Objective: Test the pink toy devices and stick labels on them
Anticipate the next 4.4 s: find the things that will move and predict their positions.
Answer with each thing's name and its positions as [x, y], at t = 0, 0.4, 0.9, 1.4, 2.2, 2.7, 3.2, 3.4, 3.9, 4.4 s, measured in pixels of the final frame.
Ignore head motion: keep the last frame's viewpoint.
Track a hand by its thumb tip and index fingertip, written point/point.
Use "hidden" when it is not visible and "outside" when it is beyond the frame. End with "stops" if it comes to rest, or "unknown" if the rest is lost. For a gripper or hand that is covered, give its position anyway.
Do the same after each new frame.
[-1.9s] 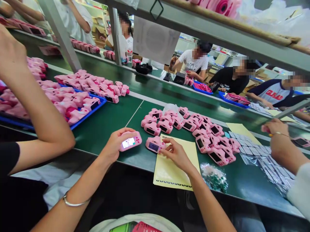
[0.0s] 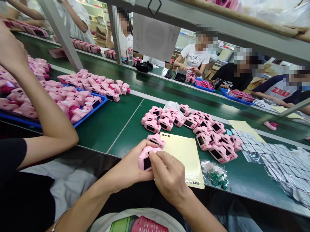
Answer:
pink toy camera: [148, 159] [147, 159] [148, 159] [150, 159] [151, 160] [180, 130] [185, 127] stops
pink toy camera: [156, 140] [156, 140] [156, 140] [156, 140] [156, 140] [156, 140] [157, 141] [154, 143] [154, 149] [155, 152]
left hand: [160, 172]/[158, 148] [153, 147]/[159, 147] [154, 148]/[160, 148] [156, 145]/[161, 147] [156, 146]/[159, 149] [151, 139]/[150, 130] [158, 146]/[159, 134] [157, 149]/[155, 134] [161, 155]/[159, 140] [160, 158]/[162, 141]
right hand: [156, 161]/[148, 154] [159, 156]/[155, 146] [159, 157]/[156, 148] [159, 154]/[157, 148] [161, 154]/[159, 149] [186, 135]/[186, 129] [174, 134]/[172, 134] [171, 134]/[170, 136] [169, 137]/[167, 139] [161, 144]/[161, 147]

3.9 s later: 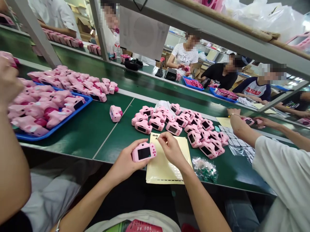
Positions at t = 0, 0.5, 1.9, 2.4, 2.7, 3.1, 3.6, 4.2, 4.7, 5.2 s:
pink toy camera: [144, 152] [145, 156] [147, 157] [165, 130] stops
pink toy camera: [116, 113] [116, 113] [116, 113] [116, 113] [124, 135] [151, 158] [148, 162] [145, 160] [145, 159] [143, 156]
left hand: [152, 158]/[149, 142] [151, 161]/[152, 143] [148, 149]/[152, 144] [124, 114]/[119, 105] [132, 139]/[126, 124] [151, 167]/[153, 146] [150, 170]/[150, 150] [150, 173]/[148, 149] [150, 172]/[148, 148] [149, 167]/[146, 147]
right hand: [159, 139]/[158, 140] [151, 147]/[151, 150] [155, 154]/[153, 151] [171, 133]/[172, 127] [154, 150]/[155, 140] [154, 157]/[154, 152] [150, 162]/[152, 157] [150, 158]/[150, 154] [150, 157]/[151, 153] [151, 150]/[150, 150]

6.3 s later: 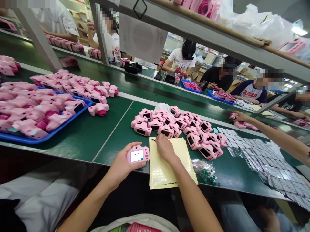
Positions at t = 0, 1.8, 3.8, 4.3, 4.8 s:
pink toy camera: [139, 154] hidden hidden hidden [126, 202]
left hand: [147, 162]/[142, 144] outside outside unknown

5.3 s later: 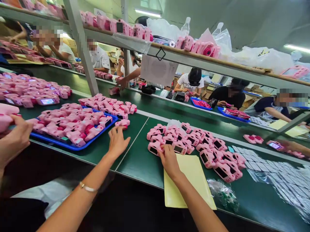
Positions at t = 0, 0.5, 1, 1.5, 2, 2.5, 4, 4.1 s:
pink toy camera: [122, 124] [139, 140] [163, 167] [165, 174] [164, 175] [164, 173] [156, 173] [157, 173]
left hand: [132, 137]/[128, 128] [141, 134]/[137, 134] [151, 153]/[158, 154] [161, 158]/[166, 163] [159, 159]/[165, 163] [160, 159]/[164, 163] [154, 162]/[158, 164] [155, 162]/[159, 164]
right hand: [160, 150]/[159, 148] [148, 165]/[148, 151] [173, 162]/[166, 166] [171, 167]/[167, 172] [169, 168]/[165, 173] [169, 166]/[165, 172] [172, 153]/[172, 154] [171, 156]/[170, 157]

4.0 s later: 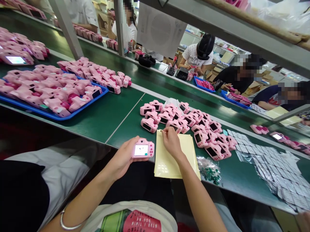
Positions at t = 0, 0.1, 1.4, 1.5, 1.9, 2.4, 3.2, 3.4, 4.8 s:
pink toy camera: [143, 150] [143, 150] [146, 148] [147, 150] [151, 153] [164, 125] [161, 121] stops
nearly empty yellow label sheet: [173, 158] [173, 158] [173, 158] [173, 158] [173, 158] [173, 158] [201, 157] [256, 154] [210, 188]
yellow sheet full of black labels: hidden hidden hidden hidden hidden hidden [170, 165] [170, 165] [173, 143]
left hand: [142, 138]/[147, 140] [143, 138]/[148, 140] [146, 135]/[150, 140] [151, 137]/[152, 141] [154, 142]/[156, 143] [157, 177]/[171, 164] [157, 165]/[162, 148] [158, 164]/[152, 149] [151, 154]/[159, 150]
right hand: [164, 132]/[163, 132] [162, 134]/[161, 135] [153, 152]/[149, 142] [158, 146]/[156, 139] [157, 152]/[157, 147] [169, 128]/[170, 123] [202, 176]/[196, 174] [253, 179]/[249, 175] [205, 209]/[195, 193]

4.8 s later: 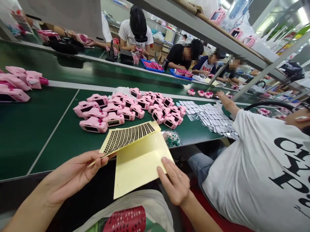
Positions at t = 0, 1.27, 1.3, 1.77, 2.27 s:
yellow sheet full of black labels: [127, 137] [135, 145] [135, 144] [131, 145] [131, 145]
pink toy camera: hidden [35, 120] [35, 120] [35, 120] [13, 126]
left hand: [101, 162]/[108, 153] [64, 142]/[77, 150] [51, 139]/[63, 149] unknown
right hand: [163, 177]/[152, 171] [157, 151]/[156, 147] [157, 150]/[156, 147] [135, 152]/[133, 149] [15, 139]/[5, 134]

